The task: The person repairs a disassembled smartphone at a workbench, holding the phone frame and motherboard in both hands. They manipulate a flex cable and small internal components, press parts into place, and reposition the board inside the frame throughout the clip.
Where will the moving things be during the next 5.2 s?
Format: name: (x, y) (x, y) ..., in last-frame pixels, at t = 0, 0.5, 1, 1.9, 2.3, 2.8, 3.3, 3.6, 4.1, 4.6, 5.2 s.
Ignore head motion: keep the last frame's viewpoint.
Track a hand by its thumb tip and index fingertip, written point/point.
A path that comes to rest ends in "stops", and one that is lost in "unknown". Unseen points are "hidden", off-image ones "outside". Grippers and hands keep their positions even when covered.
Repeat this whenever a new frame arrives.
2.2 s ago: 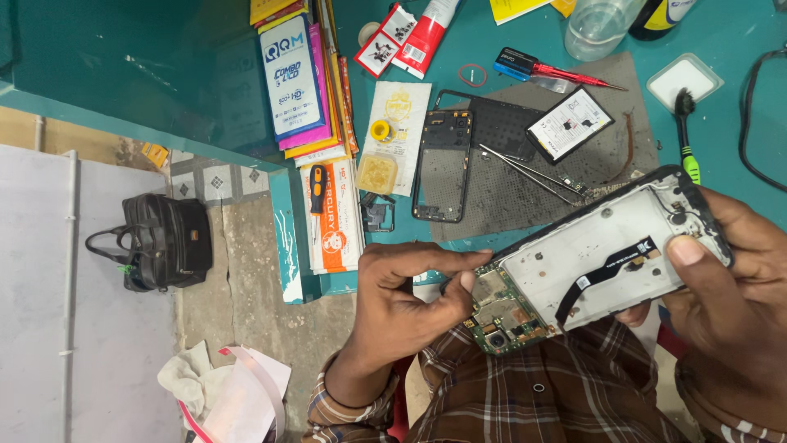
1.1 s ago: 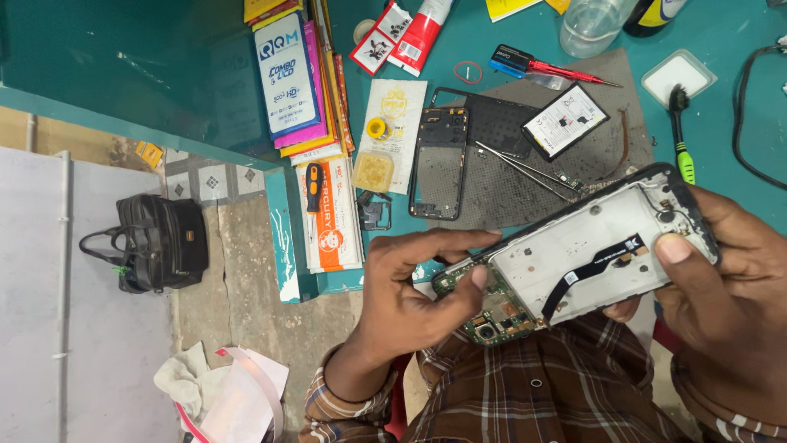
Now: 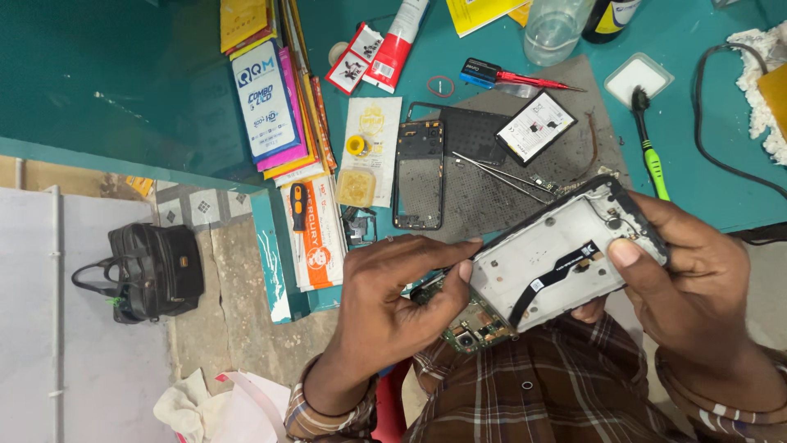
open smartphone frame with motherboard: (541, 262) (543, 267) (534, 268) (512, 280) (491, 296) (469, 314) (457, 299) (465, 282) (474, 279) (480, 290) (477, 290)
small green circuit board: (548, 187) (548, 187) (548, 187) (548, 187) (548, 187) (548, 187) (539, 175) (549, 180) (570, 188) (524, 228) (537, 227)
left hand: (464, 268)/(472, 248) (479, 263)/(480, 246) (488, 256)/(483, 240) (505, 246)/(497, 233) (502, 238)/(494, 224) (468, 285)/(464, 257) (450, 274)/(437, 248) (455, 258)/(443, 226) (472, 247)/(458, 211) (468, 250)/(467, 227) (463, 247)/(458, 233)
right hand: (620, 247)/(600, 197) (620, 251)/(595, 206) (595, 260)/(575, 213) (570, 271)/(549, 226) (546, 282)/(523, 237) (503, 297)/(493, 282) (553, 185)/(554, 169) (546, 183)/(549, 169) (570, 197)/(575, 189) (534, 242)/(525, 203) (539, 230)/(529, 196)

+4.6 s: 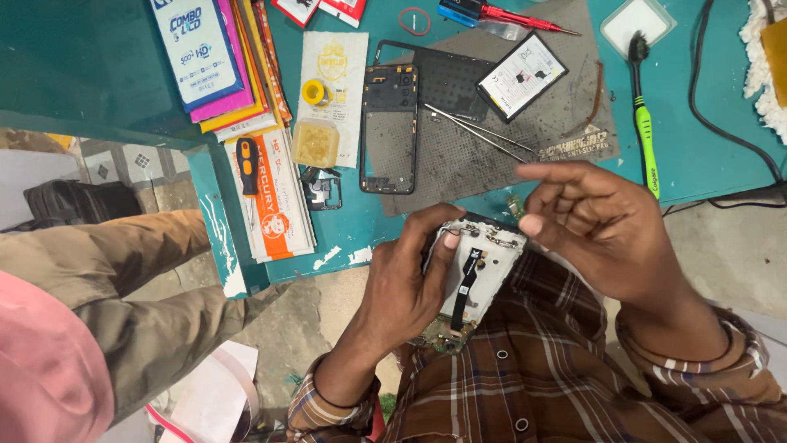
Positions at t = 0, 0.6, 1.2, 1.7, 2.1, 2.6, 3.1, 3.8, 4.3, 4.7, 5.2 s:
small green circuit board: (516, 208) (531, 206) (513, 212) (476, 224) (471, 227) (489, 220) (506, 198) (482, 220) (488, 221) (492, 225) (493, 230)
left hand: (454, 236)/(453, 208) (448, 232)/(441, 214) (450, 234)/(441, 212) (460, 240)/(448, 214) (451, 237)/(437, 210) (448, 237)/(433, 210) (437, 231)/(423, 206) (452, 233)/(435, 208) (454, 233)/(438, 210) (456, 239)/(444, 214) (455, 242)/(453, 217)
right hand: (529, 226)/(521, 180) (536, 212)/(525, 172) (522, 227)/(528, 203) (487, 238)/(493, 218) (482, 244)/(484, 219) (494, 231)/(499, 215) (514, 226)/(521, 204) (495, 237)/(518, 221) (486, 239)/(512, 211) (488, 245)/(510, 212) (489, 248)/(506, 207)

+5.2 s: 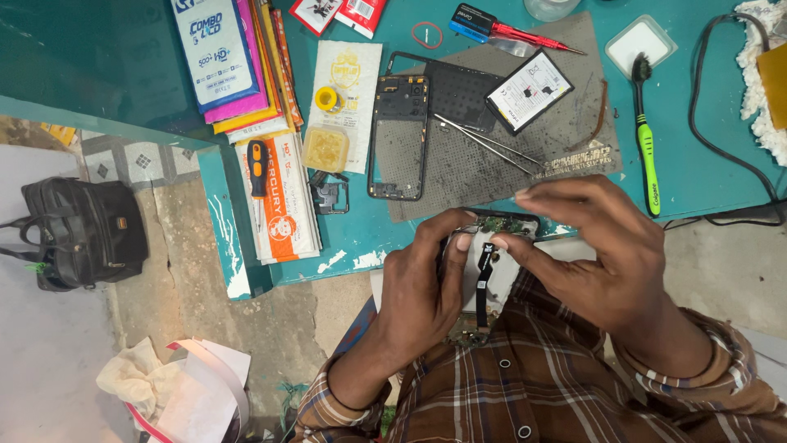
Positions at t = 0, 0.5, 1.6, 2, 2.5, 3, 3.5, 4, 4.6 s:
open smartphone frame with motherboard: (483, 276) (481, 274) (473, 290) (470, 289) (472, 288) (475, 282) (477, 276) (481, 280) (486, 284)
small green circuit board: (504, 226) (498, 220) (557, 224) (505, 230) (519, 220) (486, 221) (477, 221) (488, 227) (493, 233)
left hand: (465, 239)/(463, 214) (463, 233)/(448, 194) (457, 239)/(460, 220) (463, 239)/(461, 218) (462, 237)/(455, 214) (466, 237)/(455, 209) (471, 237)/(454, 202) (477, 239)/(465, 206) (480, 242)/(469, 211)
right hand: (500, 245)/(519, 203) (497, 239)/(509, 209) (545, 234)/(564, 219) (519, 260)/(517, 243) (520, 230)/(539, 223) (499, 236)/(497, 218) (488, 238)/(492, 220) (513, 238)/(505, 215) (515, 238)/(509, 221)

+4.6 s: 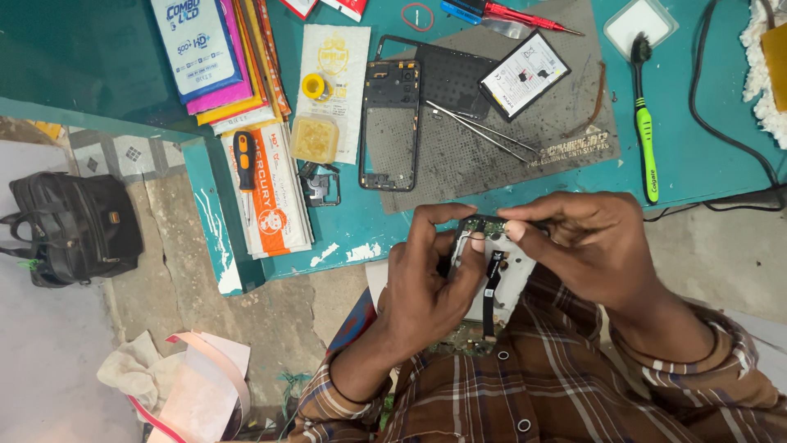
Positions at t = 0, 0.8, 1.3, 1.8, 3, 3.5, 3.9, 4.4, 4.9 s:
small green circuit board: (491, 229) (493, 224) (483, 225) (475, 220) (475, 235) (470, 234) (465, 234) (466, 238) (460, 228)
left hand: (478, 239)/(466, 207) (469, 220)/(482, 210) (460, 224)/(479, 213) (472, 225)/(482, 206) (475, 248)/(480, 214) (473, 240)/(473, 214) (469, 240)/(466, 214) (472, 245)/(470, 217) (477, 238)/(469, 207)
right hand: (514, 233)/(507, 216) (516, 240)/(522, 203) (504, 238)/(514, 220) (495, 230)/(501, 215) (495, 244)/(508, 224) (486, 244)/(498, 224) (494, 244)/(504, 223) (494, 252)/(501, 234) (490, 240)/(494, 222)

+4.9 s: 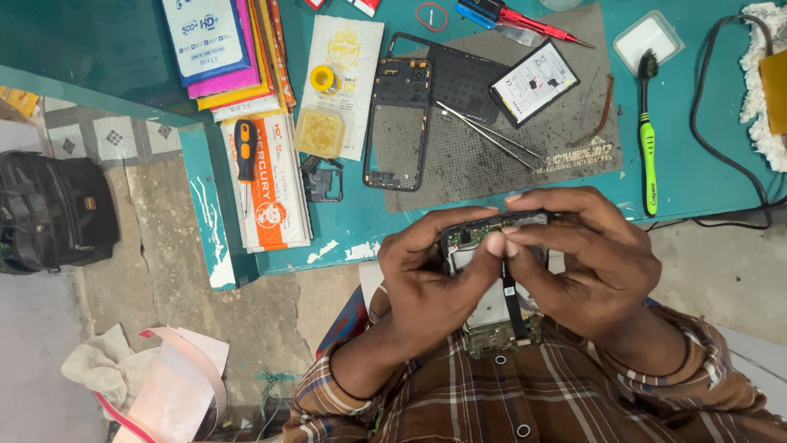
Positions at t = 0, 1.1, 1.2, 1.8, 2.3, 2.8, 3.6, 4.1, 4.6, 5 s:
open smartphone frame with motherboard: (498, 282) (506, 287) (507, 286) (507, 285) (507, 283) (509, 277) (512, 273) (512, 282) (529, 276) (526, 273)
small green circuit board: (481, 231) (486, 245) (487, 243) (487, 242) (487, 244) (488, 243) (491, 248) (497, 244) (510, 258) (509, 267)
left hand: (499, 242)/(492, 210) (507, 249)/(499, 222) (508, 247)/(500, 220) (506, 245)/(501, 218) (509, 250)/(501, 220) (515, 250)/(502, 217) (517, 255)/(507, 221) (513, 255)/(507, 221) (516, 268)/(502, 226) (522, 273)/(502, 239)
right hand: (509, 245)/(516, 227) (528, 253)/(541, 217) (526, 252)/(539, 216) (519, 247)/(540, 223) (523, 250)/(544, 227) (534, 249)/(545, 222) (538, 246)/(548, 220) (547, 244)/(555, 224) (549, 275)/(576, 240) (550, 274)/(574, 248)

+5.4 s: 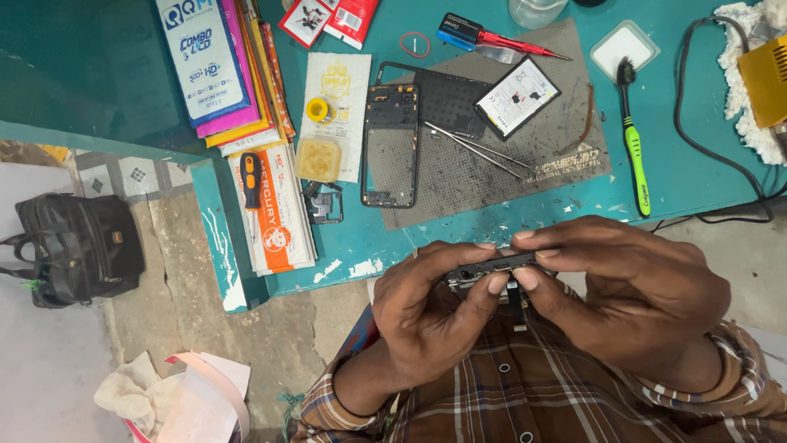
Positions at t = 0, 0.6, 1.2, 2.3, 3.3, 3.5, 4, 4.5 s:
small green circuit board: (484, 274) hidden hidden hidden (479, 237) (491, 217) (490, 211) (493, 209)
left hand: (500, 278)/(477, 247) (498, 277)/(470, 249) (500, 283)/(477, 254) (499, 287)/(477, 256) (492, 249)/(471, 210) (473, 254)/(462, 190) (473, 250)/(470, 190) (477, 247)/(475, 190)
right hand: (525, 275)/(544, 250) (520, 273)/(535, 251) (520, 275)/(542, 253) (523, 280)/(545, 255) (517, 238)/(527, 214) (535, 219)/(543, 198) (486, 241)/(488, 210) (474, 242)/(478, 223)

